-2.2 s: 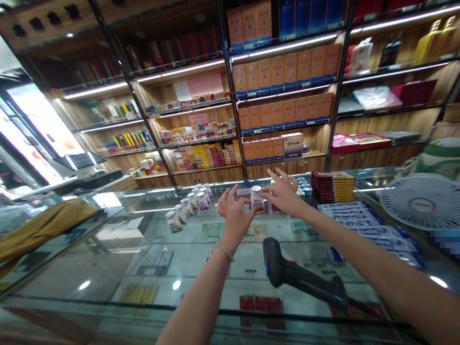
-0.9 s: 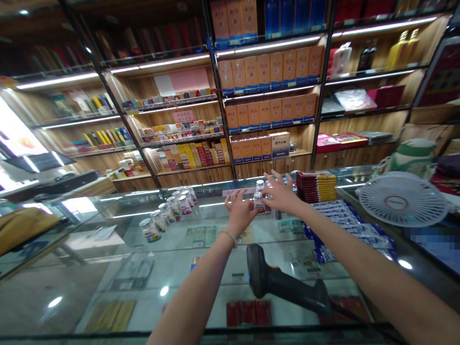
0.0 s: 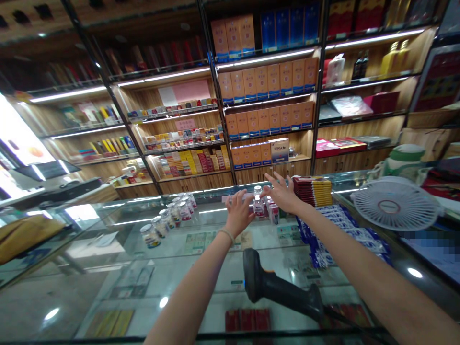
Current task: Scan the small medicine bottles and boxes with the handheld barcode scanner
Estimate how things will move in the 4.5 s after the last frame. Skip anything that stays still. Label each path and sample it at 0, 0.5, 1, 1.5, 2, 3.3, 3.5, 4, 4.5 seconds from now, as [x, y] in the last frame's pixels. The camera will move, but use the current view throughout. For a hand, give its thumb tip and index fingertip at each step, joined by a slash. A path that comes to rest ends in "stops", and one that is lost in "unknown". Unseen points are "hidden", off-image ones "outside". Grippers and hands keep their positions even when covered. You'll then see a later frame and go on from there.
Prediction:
left hand: [253, 214]/[254, 199] [255, 209]/[256, 194] [255, 207]/[256, 192] [255, 207]/[254, 189] [249, 203]/[245, 182] [170, 216]/[169, 199] [170, 217]/[171, 201] [170, 218]/[175, 208] [173, 216]/[178, 214]
right hand: [262, 189]/[260, 196] [266, 188]/[263, 188] [267, 189]/[263, 190] [267, 188]/[263, 188] [263, 194]/[259, 185] [205, 212]/[200, 199] [198, 210]/[196, 198] [188, 218]/[185, 206] [184, 214]/[185, 210]

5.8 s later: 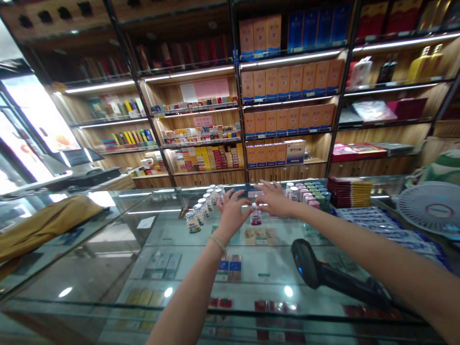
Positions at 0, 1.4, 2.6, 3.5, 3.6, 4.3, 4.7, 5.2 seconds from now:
small white bottle with magenta label: [256, 216] [296, 192] [300, 206] [299, 205] [300, 206] [291, 203] stops
black handheld barcode scanner: [332, 276] [332, 276] [332, 276] [332, 276] [332, 276] [332, 276] [332, 276] [321, 267]
left hand: [252, 210]/[251, 206] [299, 199]/[293, 198] [300, 215]/[296, 204] [302, 214]/[298, 200] [302, 214]/[297, 201] [291, 210]/[288, 198] stops
right hand: [258, 208]/[258, 207] [309, 191]/[302, 186] [316, 205]/[314, 198] [316, 200]/[318, 207] [316, 200]/[318, 207] [321, 233]/[312, 206] [317, 282]/[315, 243] [325, 276]/[321, 260]

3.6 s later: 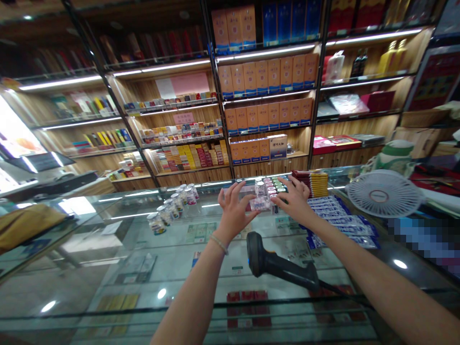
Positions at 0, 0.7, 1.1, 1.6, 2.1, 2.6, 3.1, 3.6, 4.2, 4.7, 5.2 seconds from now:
small white bottle with magenta label: [259, 203] [251, 201] [252, 202] [251, 201] [249, 200] [250, 199] [250, 199] [250, 199] [250, 199] [252, 199] [253, 195]
black handheld barcode scanner: [277, 265] [277, 265] [277, 265] [268, 261] [279, 247] [283, 243] [274, 248] [273, 253] [282, 262] stops
left hand: [258, 211]/[254, 199] [250, 208]/[246, 197] [250, 208]/[247, 198] [250, 208]/[247, 197] stops
right hand: [271, 197]/[276, 203] [266, 229]/[263, 204] [260, 275]/[265, 238] [269, 269]/[268, 254] [278, 258]/[275, 234] [284, 255]/[283, 237] [280, 254]/[276, 239] [273, 261]/[274, 243] [274, 275]/[271, 240] [270, 207]/[270, 190] [265, 197]/[261, 188]

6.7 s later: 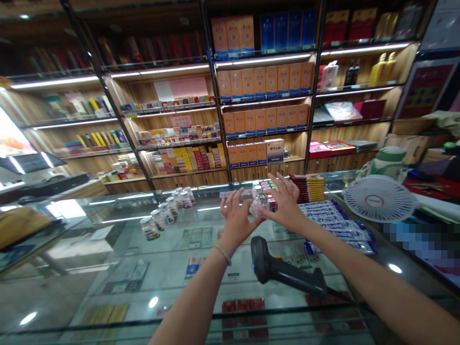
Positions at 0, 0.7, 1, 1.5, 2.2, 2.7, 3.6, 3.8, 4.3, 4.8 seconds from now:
left hand: [262, 217]/[253, 204] [259, 215]/[256, 205] [261, 218]/[257, 204] [257, 217]/[256, 215] [257, 221]/[252, 215] [254, 219]/[254, 203] [255, 207]/[256, 193] [256, 205]/[256, 193] [255, 209]/[254, 188] [241, 212]/[239, 193]
right hand: [261, 208]/[263, 196] [264, 205]/[259, 192] [264, 205]/[263, 197] [263, 207]/[261, 196] [265, 218]/[258, 199] [265, 215]/[262, 203] [268, 208]/[269, 189] [267, 209]/[269, 189] [267, 209]/[267, 187] [267, 206]/[266, 186]

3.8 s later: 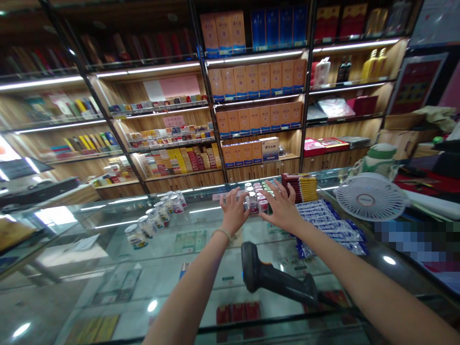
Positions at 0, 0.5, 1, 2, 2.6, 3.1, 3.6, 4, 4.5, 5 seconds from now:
small white bottle with magenta label: [177, 204] [177, 204] [177, 204] [177, 204] [177, 204] [176, 209] [177, 213] [190, 220] [217, 223] [242, 227]
left hand: [248, 209]/[248, 195] [247, 212]/[246, 191] [232, 216]/[229, 196] [182, 200]/[181, 183] [161, 210]/[165, 199] [164, 212]/[169, 206] [167, 210]/[170, 208] [181, 215]/[181, 212] [209, 215]/[210, 215] [235, 220]/[234, 219]
right hand: [259, 212]/[260, 192] [258, 212]/[258, 190] [259, 209]/[257, 189] [210, 205]/[206, 189] [181, 211]/[179, 196] [176, 210]/[177, 203] [174, 210]/[177, 207] [187, 213]/[189, 212] [216, 216]/[217, 214] [243, 220]/[243, 216]

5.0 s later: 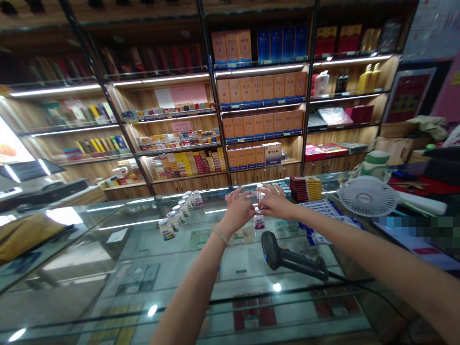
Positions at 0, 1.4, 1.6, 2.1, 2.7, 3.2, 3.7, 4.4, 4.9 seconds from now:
small white bottle with magenta label: [259, 219] [270, 213] [270, 211] [267, 208] [268, 207] [270, 208] [263, 207] [267, 210] [265, 206]
left hand: [254, 212]/[253, 212] [269, 218]/[264, 209] [270, 219]/[266, 216] [263, 212]/[262, 212] [266, 211]/[264, 208] [270, 214]/[265, 211] [262, 208]/[260, 206] [265, 211]/[263, 209] [267, 216]/[260, 203]
right hand: [260, 213]/[260, 211] [273, 205]/[272, 204] [274, 203]/[272, 202] [273, 215]/[272, 191] [273, 215]/[273, 193] [271, 217]/[270, 195] [274, 212]/[273, 197] [276, 209]/[271, 203] [275, 207]/[275, 199]

